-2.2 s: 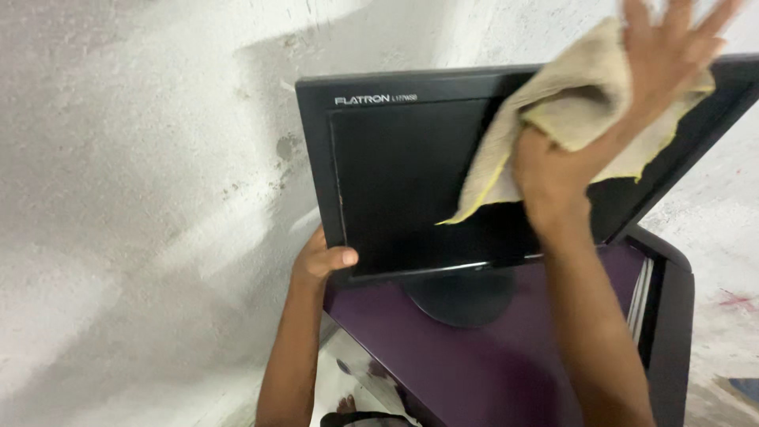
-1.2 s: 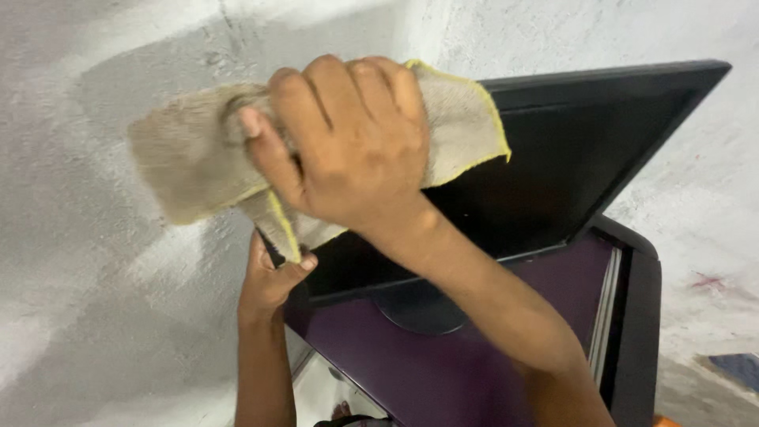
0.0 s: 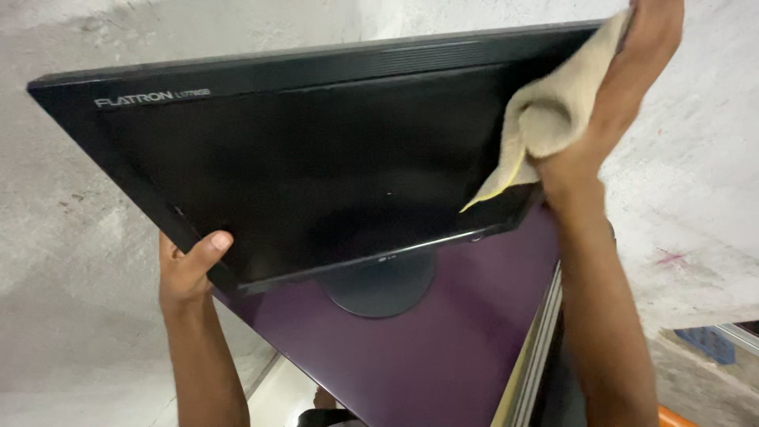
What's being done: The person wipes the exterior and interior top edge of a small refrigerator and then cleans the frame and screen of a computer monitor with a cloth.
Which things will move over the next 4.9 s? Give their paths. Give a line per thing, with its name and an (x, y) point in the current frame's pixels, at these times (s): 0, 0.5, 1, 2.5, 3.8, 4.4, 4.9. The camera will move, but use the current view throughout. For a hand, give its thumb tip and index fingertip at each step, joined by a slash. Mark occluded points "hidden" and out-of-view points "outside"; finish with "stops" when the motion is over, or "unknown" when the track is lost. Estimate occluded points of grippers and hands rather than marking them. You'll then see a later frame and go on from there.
beige cloth with yellow trim: (555, 113) (477, 171) (366, 169) (306, 258) (508, 196) (516, 197) (568, 124)
black LG computer monitor: (356, 166) (363, 164) (384, 156) (373, 138) (346, 169) (346, 164) (357, 165)
left hand: (226, 236)/(212, 182) (219, 226)/(204, 199) (231, 245)/(239, 195) (238, 283)/(224, 214) (236, 280)/(239, 257) (229, 272)/(230, 265) (247, 270)/(238, 242)
right hand: (554, 72)/outside (455, 137)/(540, 108) (345, 122)/(395, 60) (261, 288)/(239, 243) (494, 192)/(542, 154) (517, 168)/(523, 148) (573, 95)/(576, 81)

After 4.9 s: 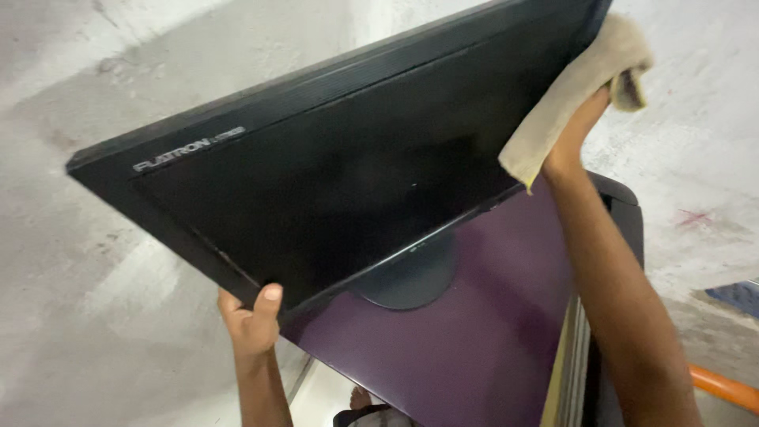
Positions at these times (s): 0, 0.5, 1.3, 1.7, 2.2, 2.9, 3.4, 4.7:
beige cloth with yellow trim: (575, 93) (536, 96) (285, 259) (306, 206) (455, 123) (462, 202) (419, 243) (382, 270)
black LG computer monitor: (365, 166) (377, 175) (362, 153) (373, 160) (370, 167) (351, 165) (381, 193) (381, 193)
left hand: (273, 285)/(260, 259) (288, 294)/(278, 282) (226, 298)/(250, 240) (240, 306)/(251, 251) (248, 321)/(263, 263) (242, 296)/(239, 253) (284, 349)/(275, 336) (359, 267)/(344, 268)
right hand: (577, 62)/(577, 47) (516, 96)/(520, 79) (230, 304)/(205, 236) (244, 262)/(203, 183) (427, 116)/(477, 19) (444, 205)/(474, 158) (398, 291)/(385, 279) (409, 283)/(397, 264)

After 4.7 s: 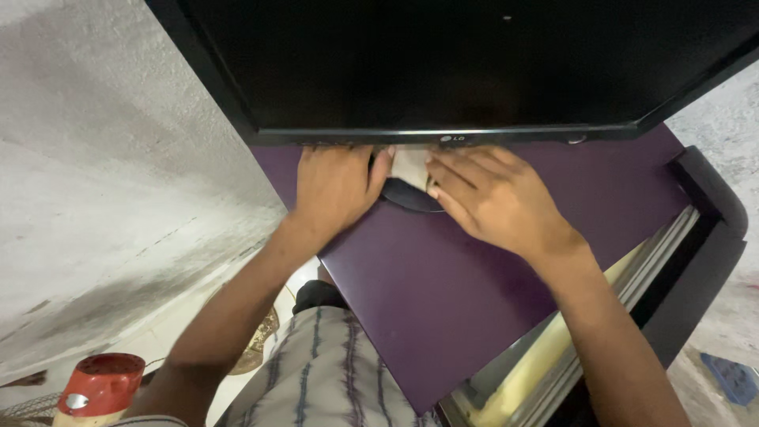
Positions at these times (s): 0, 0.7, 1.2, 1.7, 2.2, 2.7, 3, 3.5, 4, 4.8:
beige cloth with yellow trim: (410, 166) (413, 152) (440, 201) (507, 193) (523, 168) (484, 185) (441, 202) (435, 184) (412, 135) (382, 130)
left hand: (388, 151)/(372, 145) (388, 135)/(375, 136) (433, 219)/(437, 178) (492, 193)/(492, 148) (510, 152)/(508, 143) (472, 200)/(472, 160) (428, 221)/(423, 180) (397, 165)/(390, 142) (374, 81)/(355, 63) (383, 53)/(364, 43)
right hand: (432, 192)/(432, 166) (452, 164)/(455, 144) (469, 157)/(473, 145) (532, 138)/(538, 140) (542, 142)/(545, 135) (494, 176)/(490, 161) (460, 214)/(443, 194) (494, 168)/(498, 147) (513, 145)/(518, 138) (478, 128)/(485, 129)

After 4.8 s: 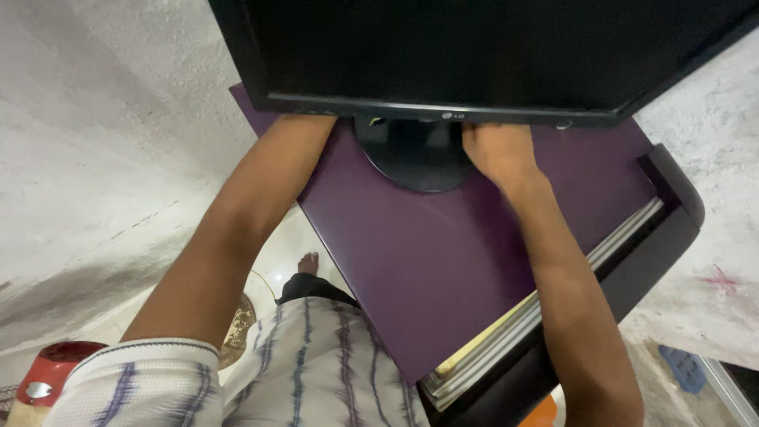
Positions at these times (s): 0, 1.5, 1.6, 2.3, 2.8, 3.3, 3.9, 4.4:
beige cloth with yellow trim: (376, 121) (555, 134) (593, 130) (434, 147) (438, 150) (424, 155) (409, 158) (368, 181)
left hand: (380, 45)/(361, 35) (393, 50)/(379, 39) (391, 53)/(378, 42) (386, 56)/(374, 45) (387, 53)/(377, 43) (378, 120)/(371, 121) (368, 144)/(366, 147) (279, 140)/(284, 141)
right hand: (469, 120)/(475, 122) (601, 134)/(581, 139) (641, 139)/(626, 122) (459, 141)/(456, 138) (451, 153)/(460, 125) (433, 163)/(434, 147) (476, 147)/(466, 149) (459, 167)/(441, 161)

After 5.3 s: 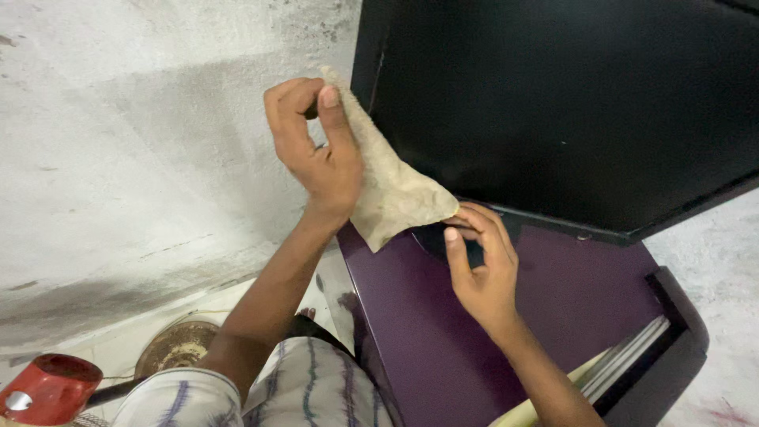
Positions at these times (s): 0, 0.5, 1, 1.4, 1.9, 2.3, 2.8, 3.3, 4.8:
beige cloth with yellow trim: (385, 184) (394, 146) (404, 105) (381, 170) (373, 194) (384, 184) (481, 208) (535, 221) hidden
right hand: (448, 231)/(454, 207) (456, 226)/(469, 200) (458, 226)/(470, 201) (455, 225)/(469, 202) (466, 227)/(486, 202) (508, 229)/(535, 214) (605, 221)/(648, 212) (699, 236)/(667, 214) (682, 228)/(639, 233)

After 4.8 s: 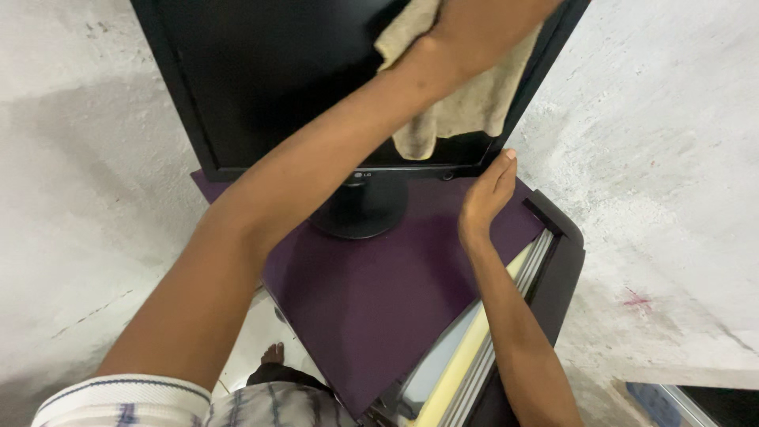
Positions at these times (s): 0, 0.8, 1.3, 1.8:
beige cloth with yellow trim: hidden hidden (249, 132) (335, 199)
right hand: (511, 151)/(488, 166) (495, 151)/(477, 154) (417, 166)/(426, 150) (366, 176)/(369, 163)

